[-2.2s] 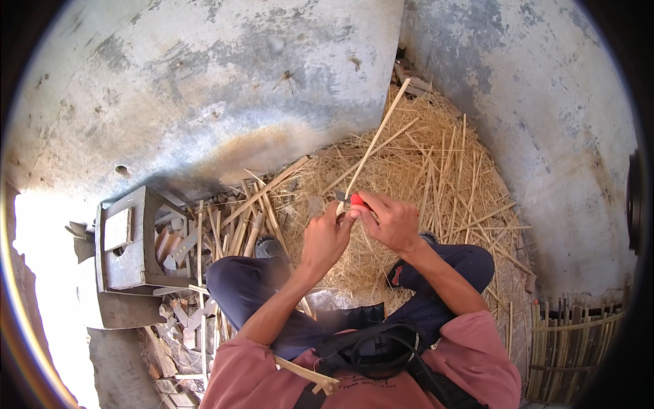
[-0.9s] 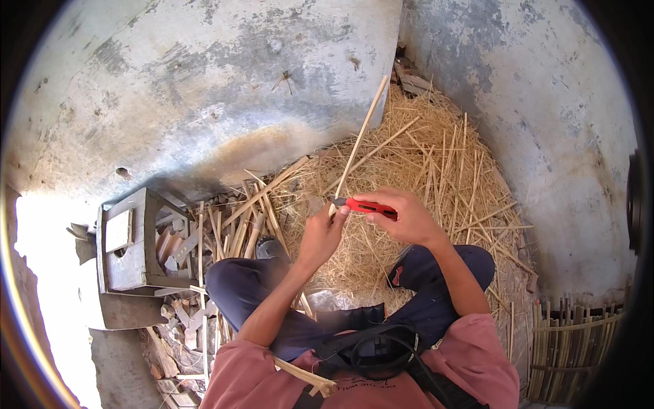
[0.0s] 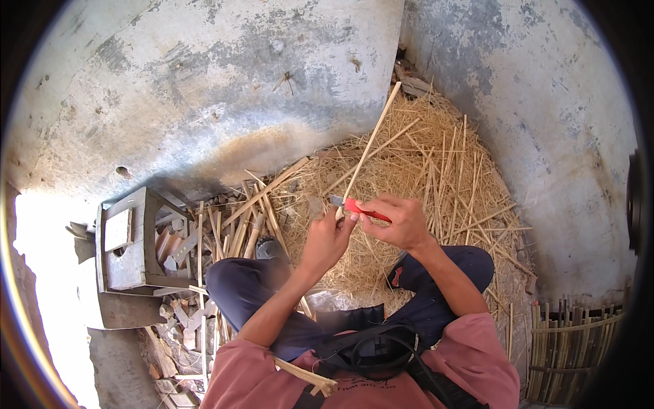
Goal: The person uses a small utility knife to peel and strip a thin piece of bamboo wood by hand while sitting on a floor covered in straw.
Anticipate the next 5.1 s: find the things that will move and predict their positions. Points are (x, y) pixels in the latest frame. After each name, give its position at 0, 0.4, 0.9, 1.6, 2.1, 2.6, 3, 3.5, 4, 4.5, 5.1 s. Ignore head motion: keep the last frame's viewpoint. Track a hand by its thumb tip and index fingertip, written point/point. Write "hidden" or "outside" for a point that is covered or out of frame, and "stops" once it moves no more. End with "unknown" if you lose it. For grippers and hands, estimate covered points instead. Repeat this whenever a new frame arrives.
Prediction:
long pale bamboo strip: (341, 206) (341, 206) (342, 205) (341, 208) (340, 208) (338, 206) (337, 206) (337, 205) (352, 223) (336, 213) (337, 207)
red utility knife: (361, 209) (361, 207) (362, 204) (360, 207) (355, 206) (359, 205) (356, 205) (356, 202) (417, 147) (430, 162) (355, 215)
left hand: (355, 214)/(346, 211) (352, 212)/(343, 210) (353, 211)/(345, 208) (351, 211)/(343, 207) (348, 209)/(341, 203) (350, 209)/(343, 206) (348, 209)/(341, 206) (348, 205)/(341, 202) (364, 227)/(348, 232) (356, 219)/(341, 219) (358, 222)/(352, 222)
right hand: (365, 217)/(361, 206) (362, 214)/(363, 204) (362, 213)/(364, 197) (360, 215)/(359, 198) (357, 214)/(354, 194) (360, 213)/(357, 193) (358, 215)/(355, 195) (358, 211)/(356, 191) (418, 149)/(419, 136) (429, 159)/(432, 161) (354, 223)/(353, 206)

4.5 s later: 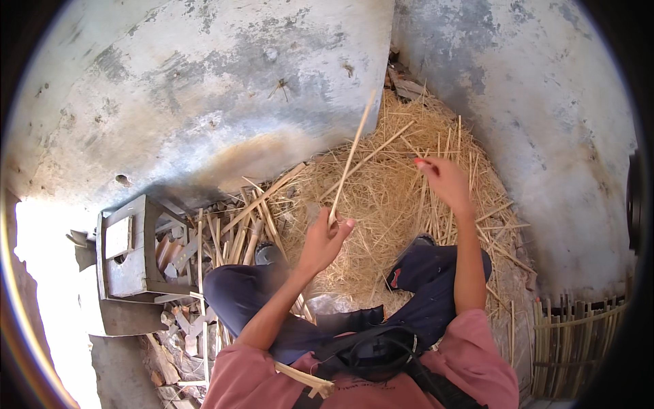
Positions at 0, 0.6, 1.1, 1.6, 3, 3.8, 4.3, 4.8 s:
red utility knife: (423, 164) (350, 217) (348, 214) (349, 209) (421, 149) (358, 206) (352, 215) (352, 218)
left hand: (351, 222)/(337, 222) (353, 225)/(347, 224) (352, 222)/(340, 227) (355, 215)/(343, 216) (331, 207)/(347, 230) (345, 221)/(343, 218) (354, 226)/(338, 206) (352, 225)/(333, 211)
right hand: (422, 160)/(425, 162) (350, 226)/(348, 209) (345, 223)/(346, 207) (348, 217)/(348, 200) (419, 153)/(417, 151) (354, 213)/(356, 202) (349, 225)/(351, 210) (347, 226)/(348, 214)

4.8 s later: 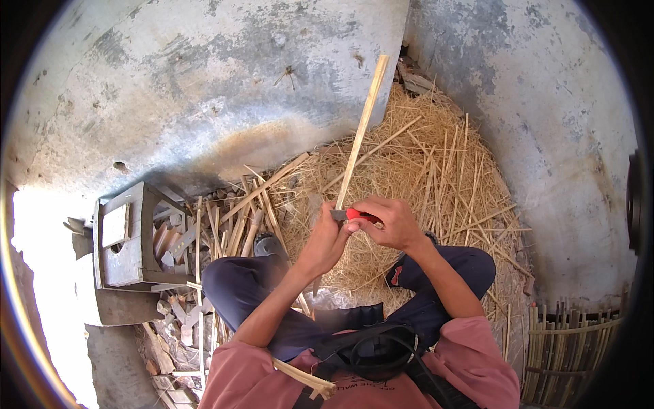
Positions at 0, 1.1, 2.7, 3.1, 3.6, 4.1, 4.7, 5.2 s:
long pale bamboo strip: (338, 207) (338, 205) (344, 202) (345, 224) (342, 208) (343, 206) (340, 203) (338, 202)
red utility knife: (359, 215) (355, 211) (368, 195) (470, 135) (399, 172) (365, 205) (359, 212) (358, 212)
left hand: (359, 222)/(338, 206) (344, 216)/(338, 209) (363, 219)/(343, 219) (359, 229)/(344, 231) (333, 203)/(353, 227) (346, 215)/(349, 206) (355, 220)/(346, 209) (363, 233)/(348, 205)
right hand: (354, 223)/(355, 210) (345, 222)/(352, 204) (371, 190)/(376, 177) (473, 133)/(462, 132) (393, 175)/(391, 170) (359, 212)/(366, 197) (352, 220)/(359, 212) (351, 219)/(356, 209)

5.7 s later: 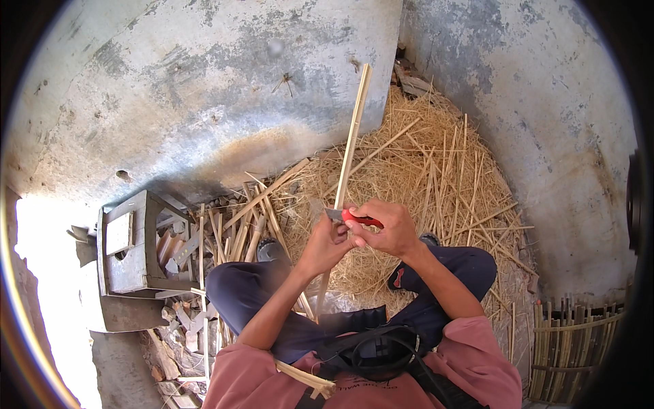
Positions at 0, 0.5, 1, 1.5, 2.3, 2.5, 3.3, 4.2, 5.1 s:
left hand: (364, 238)/(352, 208) (361, 232)/(348, 215) (358, 226)/(348, 217) (348, 217)/(344, 213) (342, 220)/(339, 218) (342, 219)/(338, 219) (346, 217)/(338, 220) stops

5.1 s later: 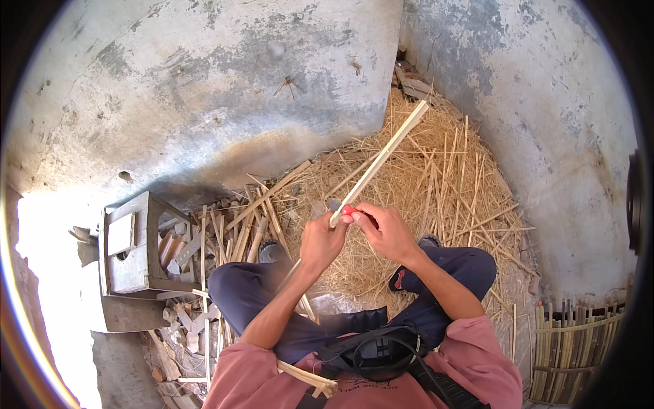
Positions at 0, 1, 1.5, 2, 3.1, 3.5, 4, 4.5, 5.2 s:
long pale bamboo strip: (336, 217) (338, 217) (335, 218) (337, 219) (342, 218) (350, 215) (352, 216) (342, 217) (344, 219)
red utility knife: (355, 213) (357, 213) (358, 211) (359, 210) (365, 205) (374, 199) (376, 199) (367, 206) (367, 209)
left hand: (350, 215)/(341, 220) (351, 218)/(346, 216) (352, 215)/(342, 219) (353, 216)/(347, 222) (361, 223)/(358, 213) (353, 224)/(363, 207) (349, 220)/(364, 208) (352, 218)/(352, 221) (364, 232)/(358, 214)
right hand: (355, 214)/(351, 212) (357, 214)/(356, 211) (358, 214)/(356, 210) (360, 212)/(359, 210) (366, 206)/(363, 204) (374, 202)/(369, 203) (375, 200)/(372, 206) (366, 208)/(368, 209) (362, 214)/(367, 211)

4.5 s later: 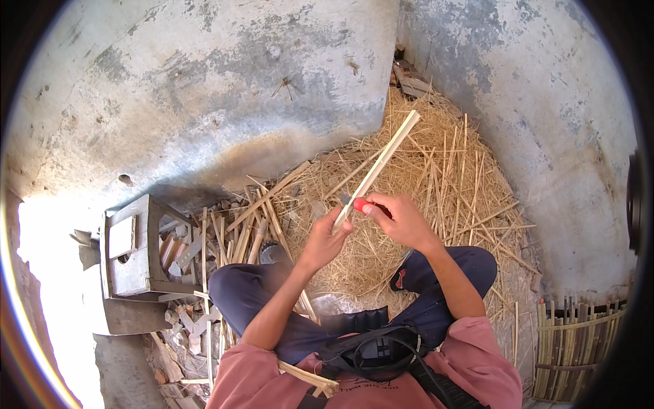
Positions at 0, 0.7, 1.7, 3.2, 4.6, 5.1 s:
red utility knife: (366, 207) (366, 209) (369, 204) (368, 196) (363, 180) (361, 179)
left hand: (351, 218)/(352, 221) (363, 233)/(357, 214) (350, 219)/(355, 204) (363, 221)/(355, 228) (358, 213)/(349, 218) (355, 209)/(348, 217)
right hand: (365, 208)/(367, 209) (361, 215)/(366, 211) (359, 213)/(363, 200) (359, 201)/(365, 193) (357, 187)/(360, 178) (351, 184)/(357, 179)

